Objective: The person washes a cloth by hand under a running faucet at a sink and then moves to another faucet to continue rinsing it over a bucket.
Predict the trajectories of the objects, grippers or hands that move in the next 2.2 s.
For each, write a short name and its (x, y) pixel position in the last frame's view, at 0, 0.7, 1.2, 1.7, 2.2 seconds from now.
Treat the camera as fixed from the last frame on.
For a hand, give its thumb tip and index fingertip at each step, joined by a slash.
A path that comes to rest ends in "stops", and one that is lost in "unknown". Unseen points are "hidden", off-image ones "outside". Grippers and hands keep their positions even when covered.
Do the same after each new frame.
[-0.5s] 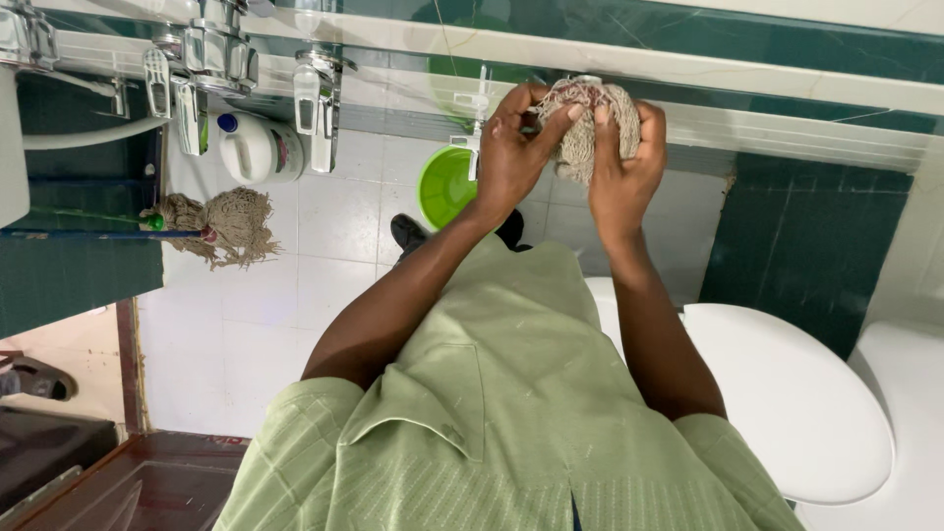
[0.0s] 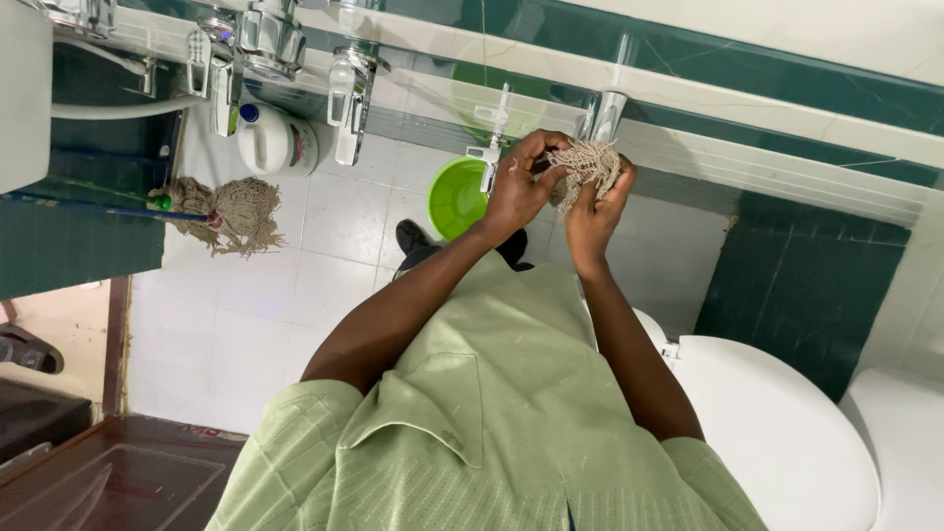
beige stringy mop cloth: (586, 168) (589, 179) (568, 213) (545, 283) (545, 291)
left hand: (571, 165)/(566, 144) (564, 183)/(565, 162) (552, 209)/(549, 195) (530, 290)/(523, 277) (538, 301)/(528, 288)
right hand: (595, 169)/(608, 152) (597, 184)/(621, 165) (565, 223)/(585, 201) (530, 308)/(538, 269) (540, 307)/(536, 282)

